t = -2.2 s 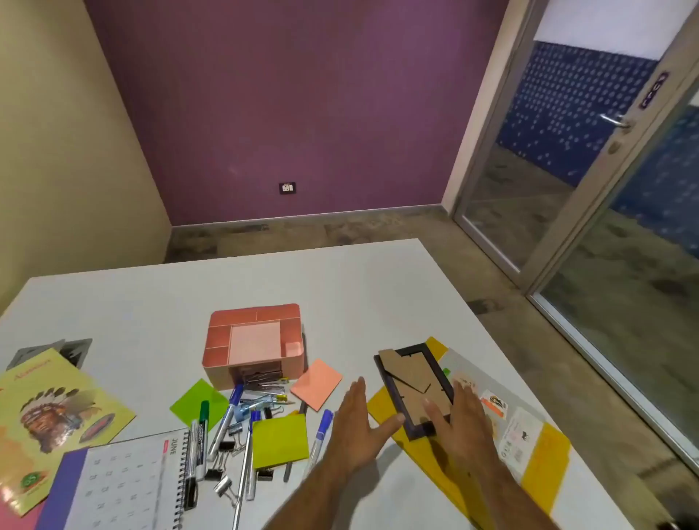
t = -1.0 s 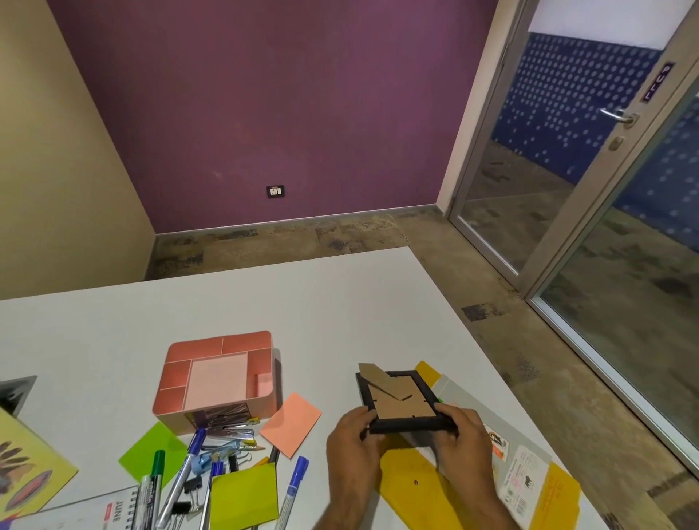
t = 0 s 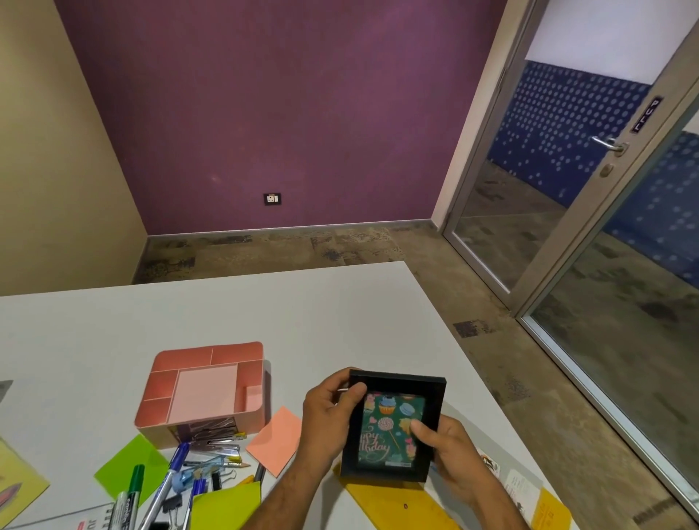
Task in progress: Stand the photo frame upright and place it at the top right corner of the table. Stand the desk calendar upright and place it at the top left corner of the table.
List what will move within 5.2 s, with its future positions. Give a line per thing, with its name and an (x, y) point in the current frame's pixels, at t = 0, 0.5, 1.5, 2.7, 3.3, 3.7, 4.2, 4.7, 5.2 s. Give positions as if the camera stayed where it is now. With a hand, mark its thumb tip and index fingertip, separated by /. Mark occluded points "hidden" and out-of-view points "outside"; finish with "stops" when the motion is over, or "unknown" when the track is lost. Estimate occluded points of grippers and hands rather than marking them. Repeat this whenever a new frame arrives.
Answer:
black photo frame: (391, 427) (396, 374) (400, 267) (404, 261) stops
left hand: (358, 386)/(365, 376) (350, 363)/(347, 357) (365, 370)/(347, 344) (363, 364)/(347, 343) (334, 327)/(313, 306) (279, 344)/(252, 312) (157, 414)/(123, 359) outside outside
right hand: (409, 426)/(402, 417) (408, 377)/(404, 369) (407, 270)/(407, 266) (409, 289)/(425, 280) (350, 317)/(372, 286) (290, 337)/(319, 295) (175, 407)/(217, 343) outside/(94, 461) outside

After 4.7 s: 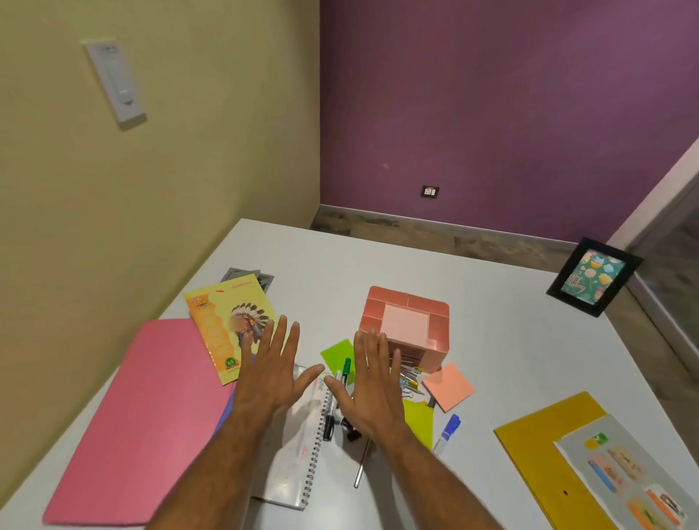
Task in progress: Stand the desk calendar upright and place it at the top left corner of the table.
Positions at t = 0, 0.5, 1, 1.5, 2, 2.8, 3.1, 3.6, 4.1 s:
spiral-bound desk calendar: (286, 443) (286, 443) (270, 432) (278, 410) (304, 362) (300, 362) (299, 359) (295, 353) (296, 350)
left hand: (317, 365)/(290, 334) (269, 407)/(242, 375) (252, 427)/(217, 407) (236, 414)/(245, 409) (259, 385)/(268, 376) (258, 372)/(260, 362) (254, 367)/(256, 357) (251, 363)/(253, 351) (254, 355)/(253, 345)
right hand: (327, 377)/(359, 335) (290, 423)/(327, 379) (285, 469)/(294, 473) (304, 428)/(305, 425) (335, 344)/(340, 360) (358, 362)/(373, 358) (354, 359)/(371, 361) (352, 353)/(371, 355) (353, 350)/(370, 352)

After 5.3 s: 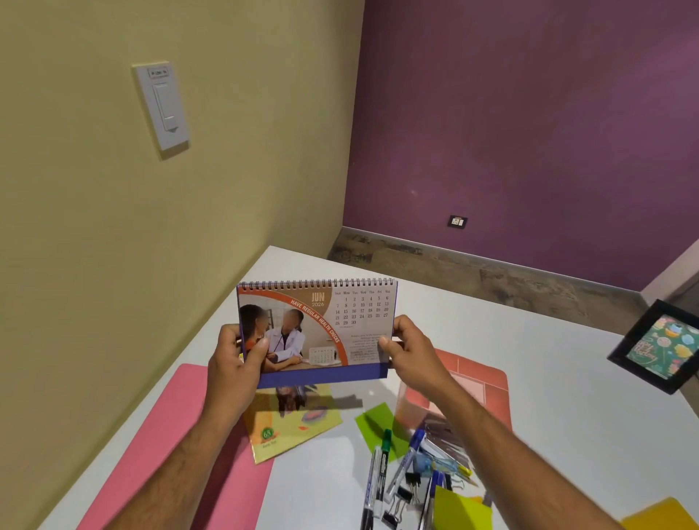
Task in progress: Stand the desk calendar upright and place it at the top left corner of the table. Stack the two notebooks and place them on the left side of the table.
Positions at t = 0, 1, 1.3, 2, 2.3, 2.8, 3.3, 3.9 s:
spiral-bound desk calendar: (317, 331) (288, 255) (290, 258) stops
yellow notebook with headdress picture: (289, 415) (289, 415) (289, 415) (289, 415) (287, 408) (301, 392) (364, 393) (429, 443)
left hand: (265, 338)/(256, 336) (259, 266)/(250, 259) (262, 270)/(253, 262) (249, 288)/(240, 304) (255, 344)/(235, 351) (267, 330)/(263, 332) (360, 392)/(358, 379) (462, 465)/(460, 449)
right hand: (384, 339)/(381, 335) (329, 257)/(330, 252) (329, 261)/(330, 256) (324, 310)/(326, 315) (298, 360)/(312, 358) (328, 364)/(324, 360) (411, 388)/(405, 373) outside

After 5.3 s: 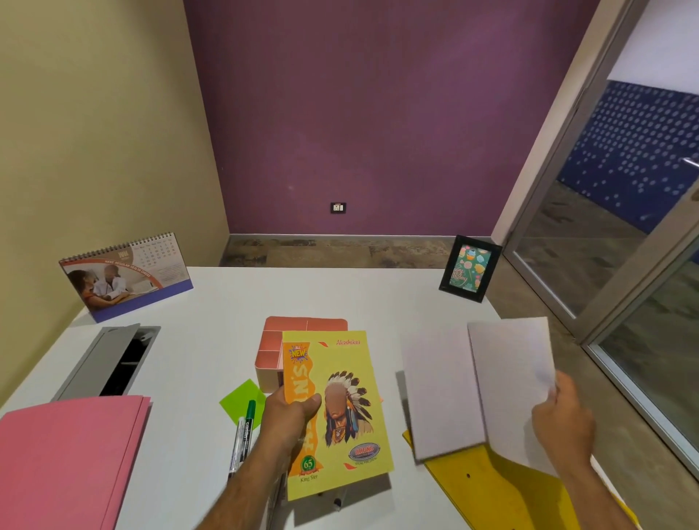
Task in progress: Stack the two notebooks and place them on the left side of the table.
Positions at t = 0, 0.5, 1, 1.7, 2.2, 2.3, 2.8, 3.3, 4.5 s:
yellow notebook with headdress picture: (334, 410) (333, 410) (312, 410) (301, 430) (296, 465) (294, 468) hidden hidden hidden
grey notebook with motorbike picture: (481, 391) (430, 392) (377, 394) (350, 435) (351, 485) (350, 495) (350, 503) (337, 474) (210, 277)
left hand: (316, 400)/(315, 386) (316, 398)/(315, 386) (347, 409)/(337, 388) (318, 456)/(324, 423) (310, 506)/(320, 463) (308, 514)/(320, 472) (302, 527)/(311, 490) (287, 494)/(301, 466) (186, 293)/(181, 284)

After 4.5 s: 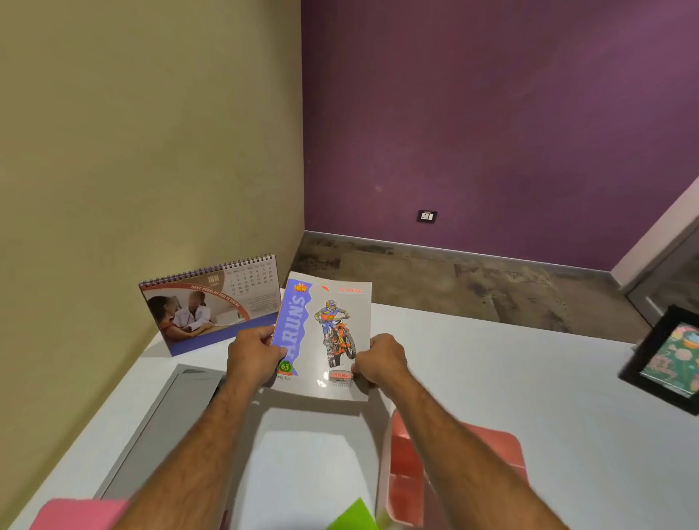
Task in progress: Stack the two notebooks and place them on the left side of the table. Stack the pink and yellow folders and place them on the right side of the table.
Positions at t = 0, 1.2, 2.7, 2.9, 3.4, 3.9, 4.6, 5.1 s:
grey notebook with motorbike picture: (323, 337) (326, 347) (321, 355) stops
pink folder: (79, 516) (79, 516) outside outside (270, 445) (339, 421) (438, 474) (450, 485)
left hand: (285, 349)/(279, 332) (315, 356)/(288, 332) outside outside outside outside outside outside
right hand: (353, 364)/(357, 357) (333, 345)/(360, 323) outside outside outside outside outside outside

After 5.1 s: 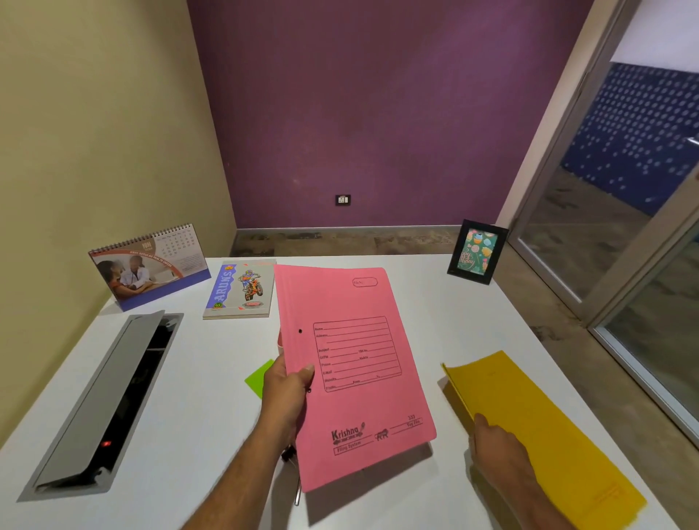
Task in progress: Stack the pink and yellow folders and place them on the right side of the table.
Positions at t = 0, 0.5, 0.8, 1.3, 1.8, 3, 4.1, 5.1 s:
pink folder: (352, 366) (382, 377) (374, 386) (342, 376) (370, 344) (481, 349) hidden hidden
yellow folder: (541, 437) (446, 381) (402, 381) (411, 393) (450, 383) (487, 405) (424, 270) (411, 278)
left hand: (312, 371)/(316, 352) (348, 363)/(359, 353) (371, 361)/(371, 348) (371, 387)/(362, 365) (390, 393)/(387, 366) (409, 438)/(410, 416) (391, 283)/(379, 276) (387, 294)/(372, 281)
right hand: (480, 441)/(482, 433) (440, 347)/(440, 347) (395, 347)/(389, 336) (427, 368)/(440, 341) (495, 383)/(494, 362) (516, 431)/(516, 405) (459, 293)/(459, 285) (446, 296)/(458, 291)

